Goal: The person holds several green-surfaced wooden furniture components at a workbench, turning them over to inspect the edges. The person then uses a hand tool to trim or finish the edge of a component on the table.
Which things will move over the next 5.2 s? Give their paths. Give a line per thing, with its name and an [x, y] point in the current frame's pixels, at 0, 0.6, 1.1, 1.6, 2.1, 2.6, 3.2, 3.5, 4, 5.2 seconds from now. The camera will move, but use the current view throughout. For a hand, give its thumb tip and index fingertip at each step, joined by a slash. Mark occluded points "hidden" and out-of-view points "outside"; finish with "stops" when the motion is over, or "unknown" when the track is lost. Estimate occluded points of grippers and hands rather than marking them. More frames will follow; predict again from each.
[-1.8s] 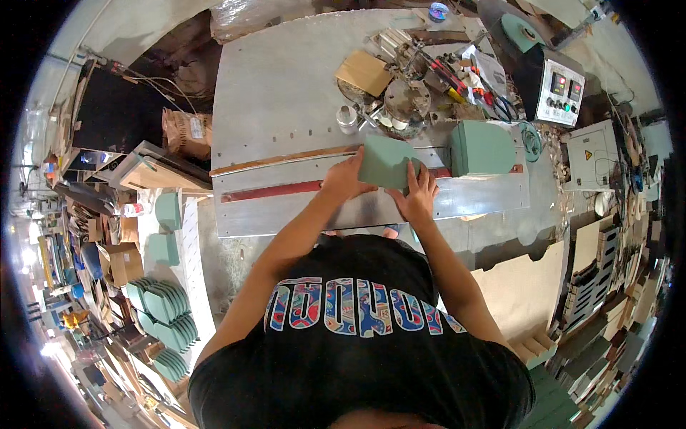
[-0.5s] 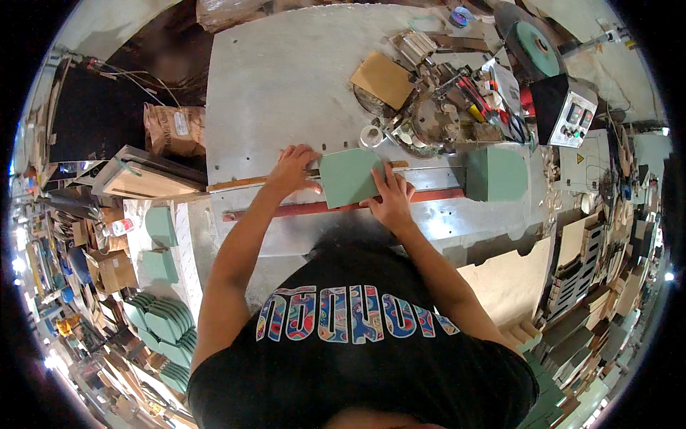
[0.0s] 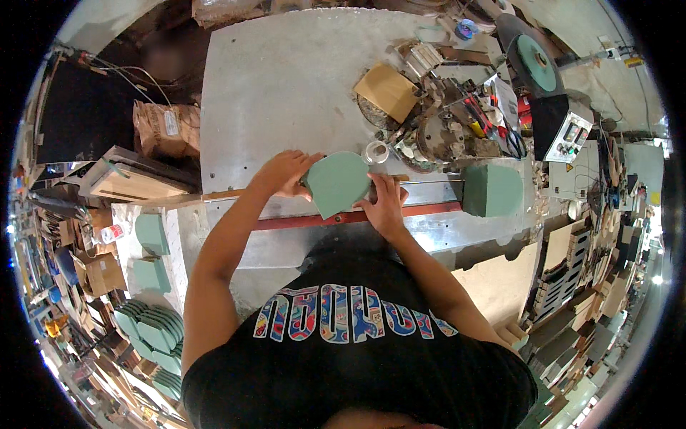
green arch-shaped wooden panel: [338, 183] [332, 168] [335, 151] [328, 138] [309, 131] [294, 209] [383, 250] [362, 247] [346, 235] [240, 152]
left hand: [306, 201]/[322, 154] [310, 196]/[308, 147] [327, 184]/[307, 140] [333, 176]/[298, 144] [303, 150]/[294, 143] [293, 211]/[283, 190] [356, 244]/[343, 210] [353, 240]/[338, 214] [313, 203]/[317, 209] [221, 144]/[220, 143]
right hand: [357, 204]/[371, 175] [362, 184]/[386, 162] [368, 184]/[386, 162] [323, 186]/[338, 149] [326, 120]/[337, 117] [334, 162]/[321, 143] [289, 239]/[290, 213] [337, 171]/[330, 148] [366, 206]/[366, 184] [354, 218]/[355, 196]

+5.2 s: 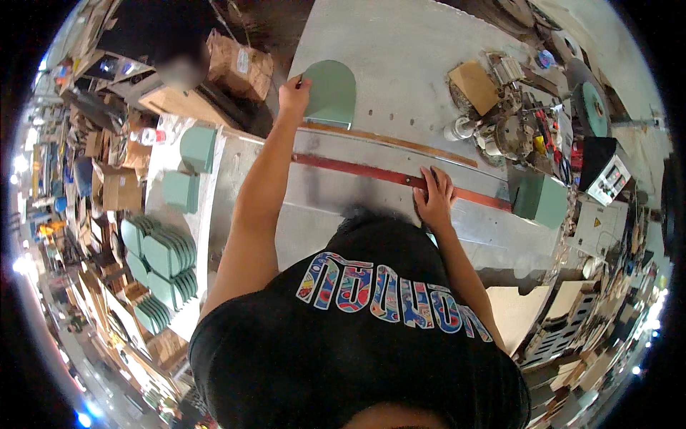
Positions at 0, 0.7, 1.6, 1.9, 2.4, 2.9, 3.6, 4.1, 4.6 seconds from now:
green arch-shaped wooden panel: [329, 93] [323, 82] [331, 74] [332, 74] [327, 80] stops
green arch-shaped wooden panel: [551, 203] [551, 203] [551, 203] [551, 203] [551, 203] [542, 199] [506, 228] [490, 237] [491, 239]
left hand: [310, 81]/[307, 81] [305, 70]/[288, 67] [342, 99]/[311, 69] [348, 99]/[321, 71] [381, 146]/[370, 125] [382, 150]/[373, 130] [451, 133]/[455, 143] [453, 127]/[457, 134] [449, 120]/[452, 127]
right hand: [416, 190]/[424, 169] [416, 192]/[425, 173] [439, 207]/[450, 187] [437, 206]/[448, 186] [501, 213]/[508, 201] [537, 230]/[549, 183] [501, 258]/[520, 210] [480, 265]/[508, 223] [482, 267]/[508, 225]

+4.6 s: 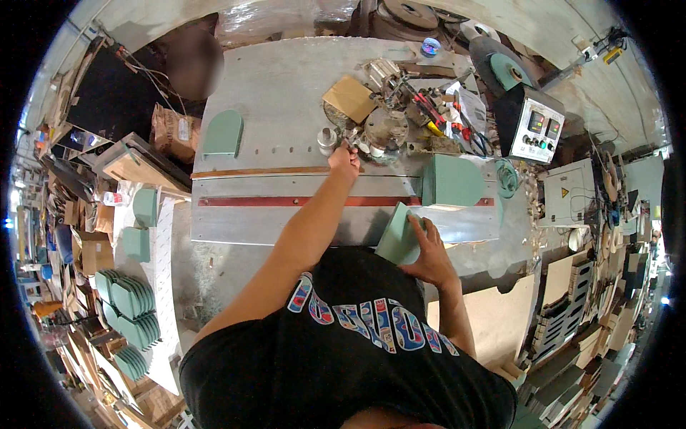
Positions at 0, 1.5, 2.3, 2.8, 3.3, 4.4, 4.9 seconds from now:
green arch-shaped wooden panel: [398, 236] [348, 187] [357, 194] [355, 191] [362, 190] [363, 185] [340, 181]
left hand: [343, 139]/[347, 145] [331, 204]/[314, 174] [343, 219]/[339, 183] [340, 217]/[330, 174] [342, 216]/[333, 176] [346, 212]/[335, 174] [322, 178]/[316, 154]
right hand: [399, 268]/[413, 217] [356, 217]/[357, 173] [360, 225]/[383, 195] [354, 221]/[379, 190] [363, 217]/[382, 191] [363, 214]/[385, 187] [349, 210]/[364, 180]

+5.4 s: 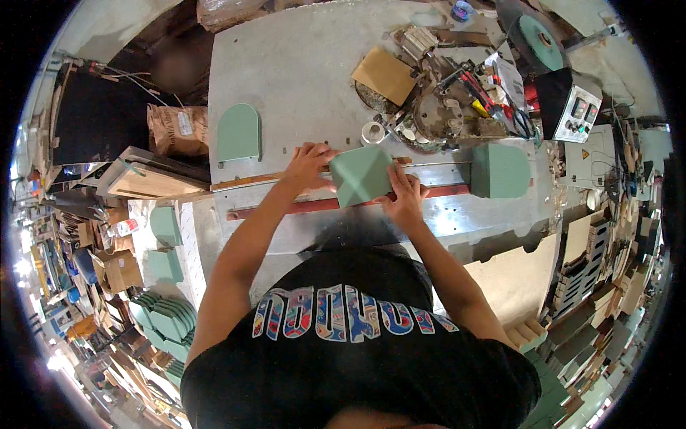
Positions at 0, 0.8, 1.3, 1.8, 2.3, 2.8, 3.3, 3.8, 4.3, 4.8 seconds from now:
green arch-shaped wooden panel: [361, 176] [338, 163] [332, 151] [337, 135] [323, 120] [296, 128] [308, 178] [366, 242] [341, 219] [300, 212]
left hand: [333, 190]/[337, 154] [308, 184]/[320, 140] [314, 181]/[310, 134] [330, 171]/[308, 130] [334, 159]/[301, 131] [290, 148]/[289, 147] [292, 187]/[286, 162] [359, 219]/[344, 180] [338, 217]/[314, 198] [281, 209]/[273, 191]
right hand: [376, 202]/[389, 168] [359, 184]/[389, 150] [366, 167]/[388, 144] [368, 169]/[387, 149] [320, 133]/[347, 105] [317, 110]/[316, 111] [364, 123]/[332, 123] [278, 205]/[309, 167] [361, 128]/[338, 103] [341, 174]/[332, 173]

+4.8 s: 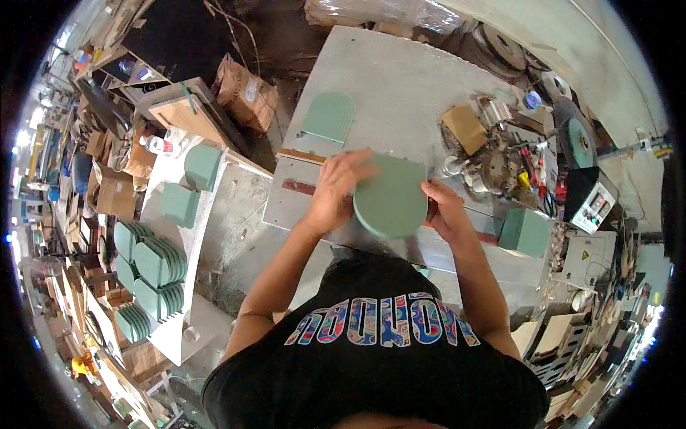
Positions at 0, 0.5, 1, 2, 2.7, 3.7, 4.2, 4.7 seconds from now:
green arch-shaped wooden panel: [390, 196] [380, 167] [363, 145] [336, 124] stops
green arch-shaped wooden panel: [533, 234] [533, 234] [533, 234] [533, 234] [533, 232] [451, 217] [451, 216] [444, 208]
left hand: [358, 193]/[368, 171] [331, 148]/[327, 126] [332, 143]/[326, 123] [322, 157]/[308, 134] [364, 181]/[358, 166] [429, 240]/[430, 193] [429, 236]/[432, 190] [424, 225]/[419, 188]
right hand: [425, 183]/[413, 182] [408, 171]/[403, 164] [388, 144]/[391, 140] [359, 128]/[362, 125] [524, 227]/[530, 218] [456, 235]/[470, 218] [438, 239]/[467, 219] [437, 235]/[461, 212]

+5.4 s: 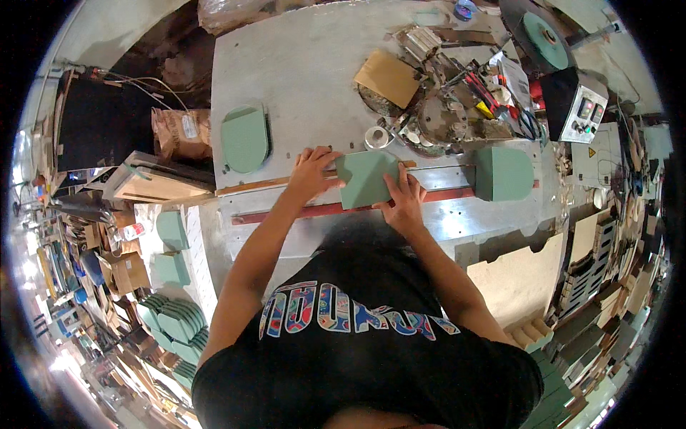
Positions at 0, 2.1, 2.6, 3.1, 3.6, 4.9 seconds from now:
green arch-shaped wooden panel: [367, 179] [336, 133] [318, 116] [270, 169] [267, 203] [240, 131]
left hand: [340, 190]/[339, 154] [343, 165]/[310, 132] [334, 138]/[300, 130] [278, 167]/[278, 154] [279, 192]/[265, 168] [223, 142]/[236, 144]
right hand: [377, 205]/[386, 175] [350, 189]/[366, 159] [330, 109]/[356, 91] [309, 117]/[309, 116] [289, 180]/[291, 174] [271, 129]/[277, 122]

